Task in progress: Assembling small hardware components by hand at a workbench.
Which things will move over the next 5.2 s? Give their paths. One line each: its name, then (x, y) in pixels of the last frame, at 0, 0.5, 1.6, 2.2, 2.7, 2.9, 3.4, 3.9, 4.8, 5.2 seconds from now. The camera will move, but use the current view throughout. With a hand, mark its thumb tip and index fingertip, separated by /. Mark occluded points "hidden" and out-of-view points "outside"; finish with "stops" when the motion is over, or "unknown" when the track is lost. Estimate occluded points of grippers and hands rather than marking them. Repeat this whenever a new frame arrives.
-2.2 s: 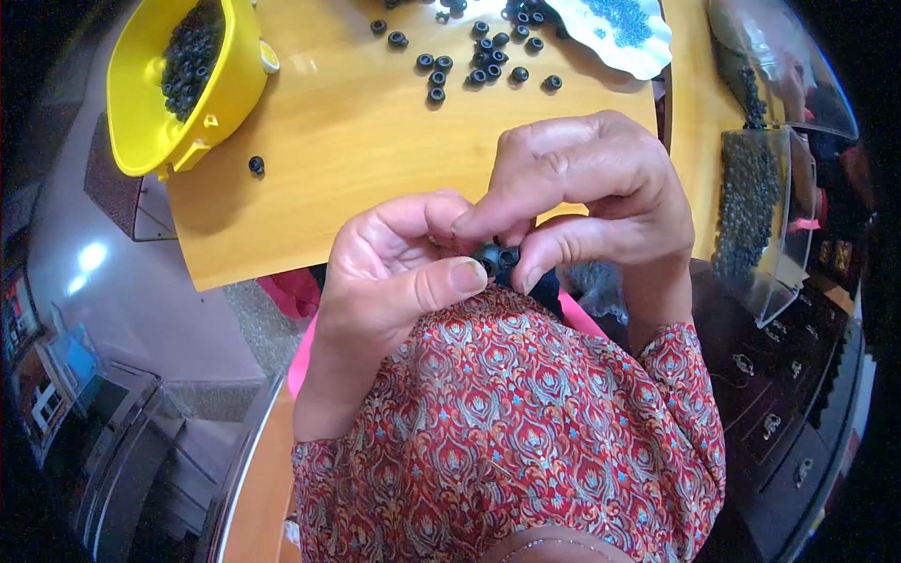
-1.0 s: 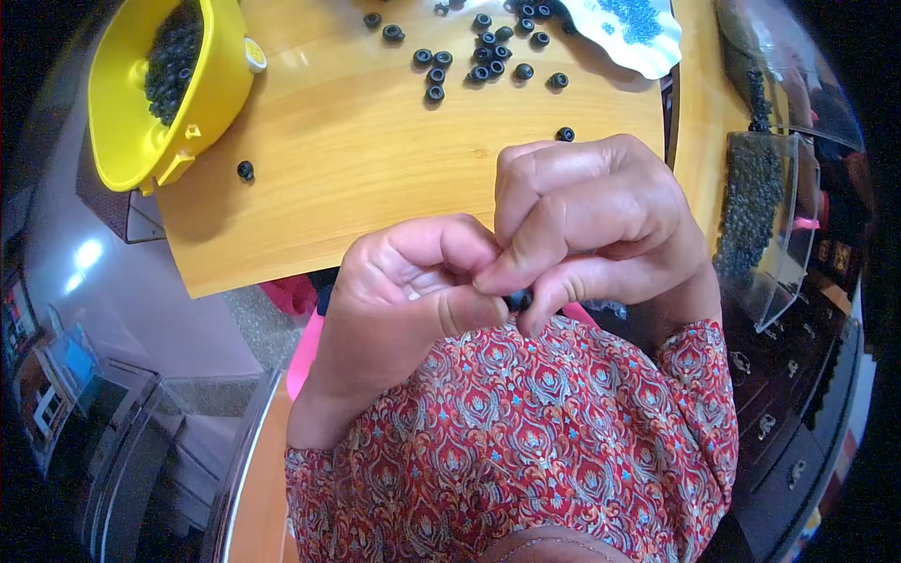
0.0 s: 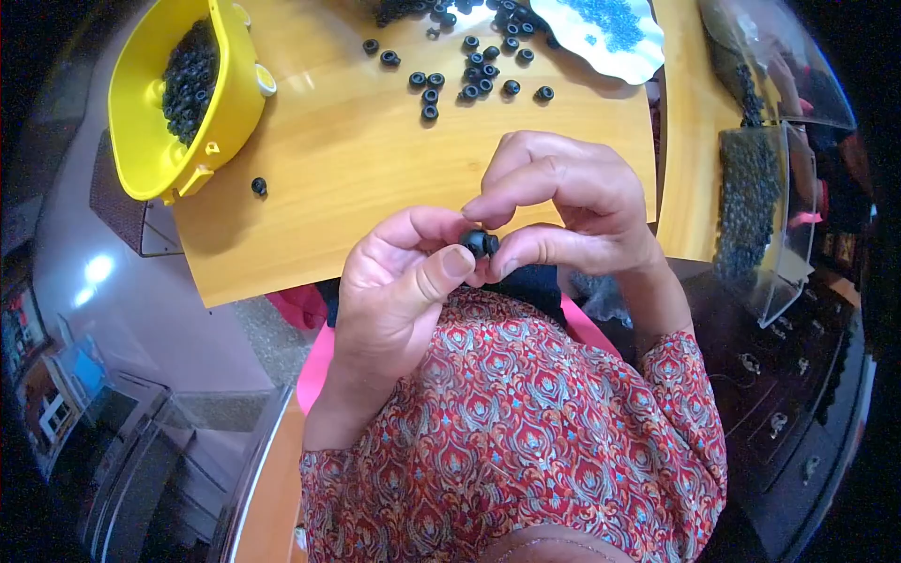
black ball with fitted stem: (480, 243) (470, 237) (409, 200) hidden hidden hidden hidden hidden hidden hidden
black hollow plastic ball: (448, 20) (448, 20) (448, 20) (448, 20) (448, 20) (448, 20) outside (462, 109) (496, 145) (469, 142)
left hand: (458, 252)/(467, 218) (456, 252)/(459, 223) (406, 224)/(414, 202) (397, 231)/(404, 210) (435, 221)/(443, 205) (436, 217)/(444, 201) (427, 205)/(436, 190) (430, 156)/(455, 128) (430, 177)/(460, 154) (407, 181)/(447, 170)
right hand: (497, 270)/(476, 219) (488, 246)/(494, 222) (429, 202)/(430, 179) (241, 44)/(233, 19) (514, 32)/(513, 22) (482, 26)/(481, 13) (456, 43)/(447, 23) (467, 177)/(452, 93) (481, 193)/(478, 154) (597, 38)/(600, 29)

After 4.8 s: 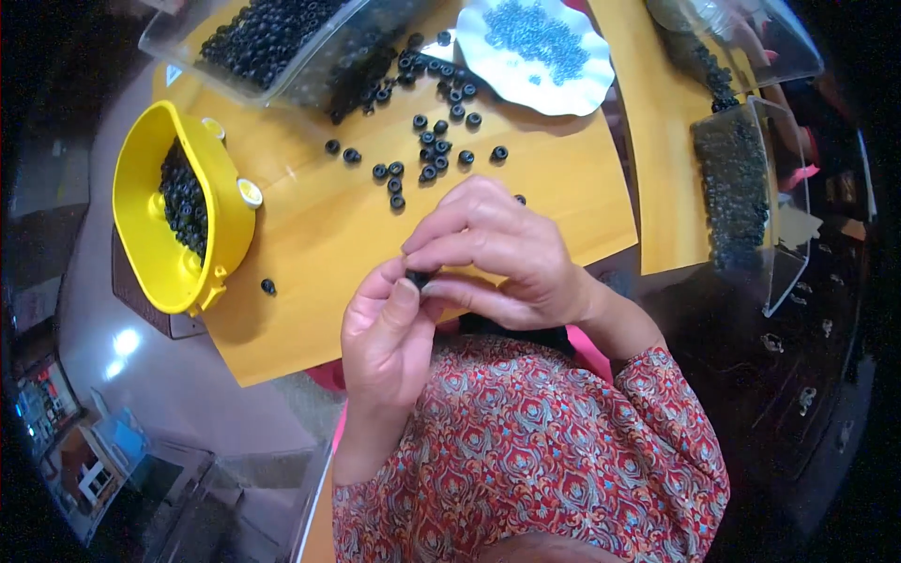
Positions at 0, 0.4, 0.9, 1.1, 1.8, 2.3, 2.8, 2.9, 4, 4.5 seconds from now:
black hollow plastic ball: (417, 277) (401, 273) (412, 240) (412, 240) (423, 255) (436, 250) (440, 248) (440, 249) (427, 273) (433, 287)
tiny translucent blue ring: hidden hidden hidden hidden hidden hidden hidden hidden (465, 253) (447, 283)
left hand: (396, 279)/(420, 248) (378, 286)/(411, 266) (399, 252)/(421, 232) (401, 251)/(423, 231) (410, 264)/(434, 251) (419, 254)/(443, 250) (425, 258)/(443, 246) (426, 259)/(443, 247) (409, 283)/(431, 259) (418, 299)/(431, 270)
right hand: (440, 285)/(426, 259) (537, 78)/(538, 67) (515, 63)/(517, 62) (508, 68)/(513, 60) (547, 63)/(548, 57) (515, 56)/(513, 47) (517, 56)/(510, 45) (521, 52)/(517, 37) (483, 255)/(457, 239) (462, 287)/(444, 258)

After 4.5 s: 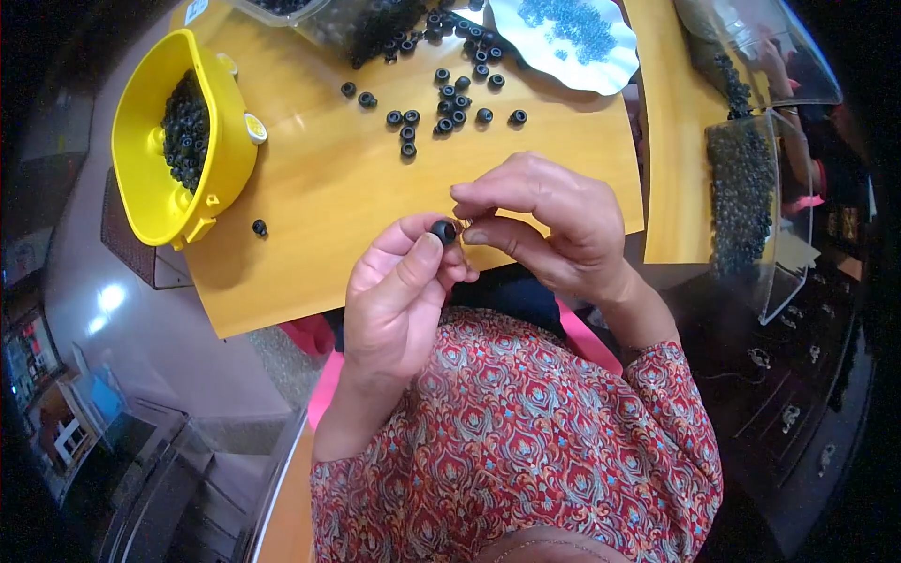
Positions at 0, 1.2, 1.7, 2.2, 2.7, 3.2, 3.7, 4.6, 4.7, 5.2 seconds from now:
black hollow plastic ball: (442, 232) (438, 228) (405, 215) (398, 210) (392, 205) (406, 214) (419, 230) (431, 244) (438, 250) (432, 244)
tiny translucent blue ring: (459, 227) (442, 228) (408, 215) (401, 210) (395, 206) (410, 214) (424, 230) hidden hidden hidden
small black plastic stem: hidden hidden hidden hidden hidden (436, 196) (438, 228) (443, 243) stops
left hand: (424, 245)/(441, 217) (415, 234)/(447, 218) (383, 222)/(415, 212) unknown
right hand: (474, 235)/(460, 198) (481, 214)/(470, 171) (472, 77)/(469, 69) (408, 63)/(409, 61) (409, 67)/(399, 55) (448, 194)/(428, 181) (458, 234)/(451, 213) (456, 254)/(442, 224) (459, 263)/(433, 224) (460, 261)/(430, 224)

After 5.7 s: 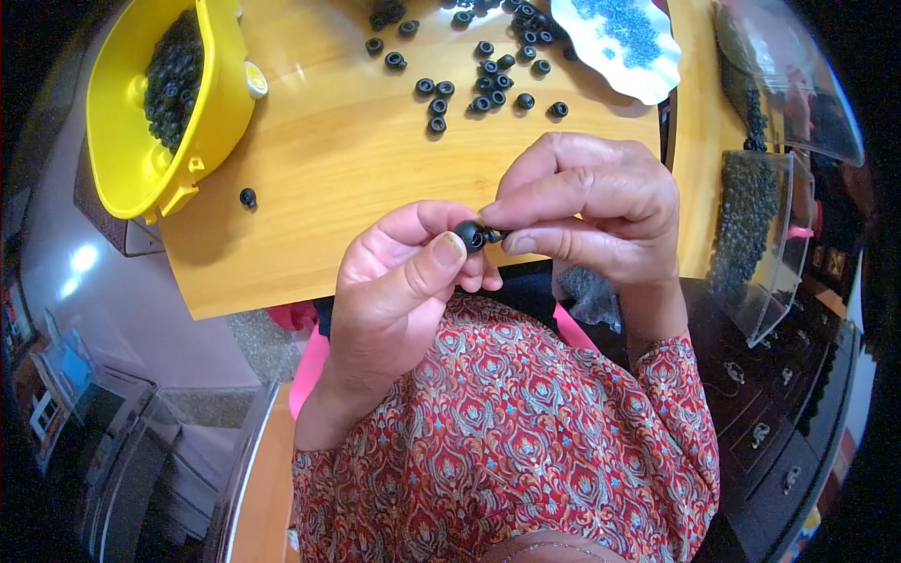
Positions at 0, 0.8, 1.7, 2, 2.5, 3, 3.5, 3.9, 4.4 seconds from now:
black hollow plastic ball: (469, 236) (475, 253) (469, 228) (472, 245) (484, 267) (507, 296) (485, 237) (476, 237) (454, 283)
small black plastic stem: (493, 235) (496, 254) (497, 253) (498, 253) (501, 274) (522, 298) (497, 243) (495, 237) (473, 280)
left hand: (445, 240)/(473, 214) (459, 254)/(465, 222) (458, 238)/(465, 212) (463, 256)/(465, 222) (471, 277)/(476, 248) (494, 308)/(496, 278) (476, 251)/(487, 227) (459, 245)/(472, 214) (456, 303)/(445, 266)
right hand: (513, 244)/(497, 214) (513, 256)/(482, 216) (513, 243)/(510, 228) (513, 262)/(507, 230) (517, 299)/(478, 250) (538, 329)/(501, 284) (510, 276)/(477, 227) (506, 276)/(484, 212) (479, 291)/(490, 268)

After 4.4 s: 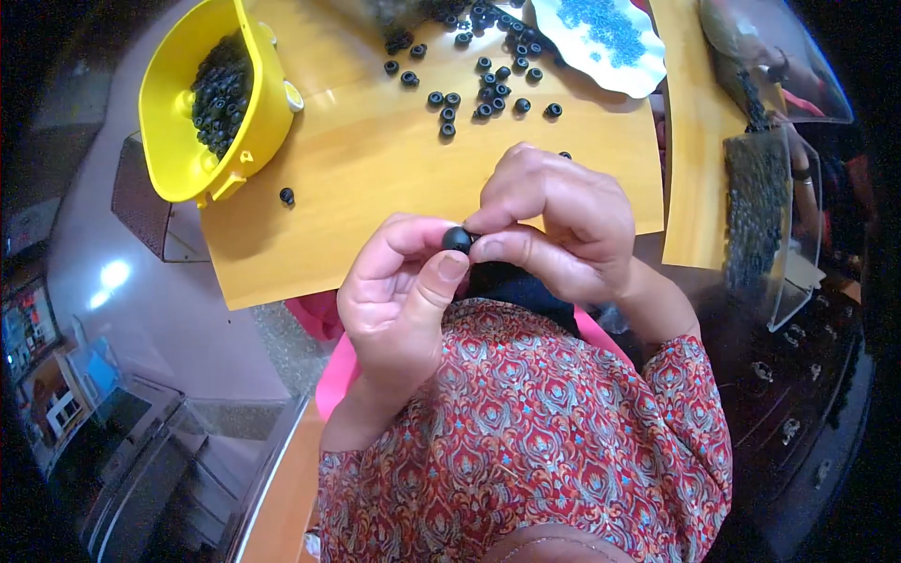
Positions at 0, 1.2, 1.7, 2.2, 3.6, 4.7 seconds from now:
black hollow plastic ball: (463, 39) (463, 39) (463, 39) (464, 38) (448, 203) (460, 197)
left hand: (458, 258)/(448, 228) (423, 256)/(426, 239) (454, 258)/(456, 242) (470, 280)/(472, 265) (455, 226)/(418, 176) (451, 215)/(436, 173)
right hand: (479, 249)/(484, 224) (298, 31)/(290, 14) (489, 44)/(483, 30) (470, 46)/(471, 31) (465, 185)/(439, 177) (473, 213)/(472, 184)

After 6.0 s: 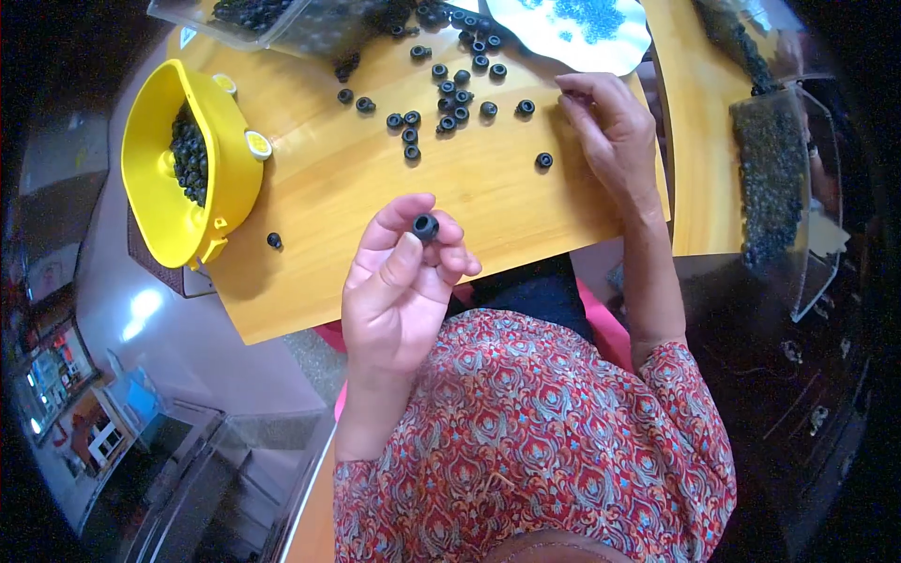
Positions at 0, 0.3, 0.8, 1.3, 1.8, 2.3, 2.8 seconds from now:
black hollow plastic ball: (424, 227) (417, 210) (444, 211) (451, 222) (450, 204) (447, 195) (440, 216)
small black plastic stem: (566, 94) (545, 99) (547, 101) (547, 101) (547, 101) (547, 101) hidden
left hand: (400, 244)/(419, 200) (389, 219)/(423, 186) (411, 214)/(444, 197) (430, 220)/(459, 209) (427, 198)/(451, 200) (427, 187)/(449, 195) (416, 212)/(447, 211)
right hand: (566, 100)/(564, 81) (553, 104)/(554, 87) (489, 217)/(484, 169) (485, 214)/(479, 177) (555, 19)/(562, 15) (539, 18)/(553, 19) (509, 157)/(508, 141)

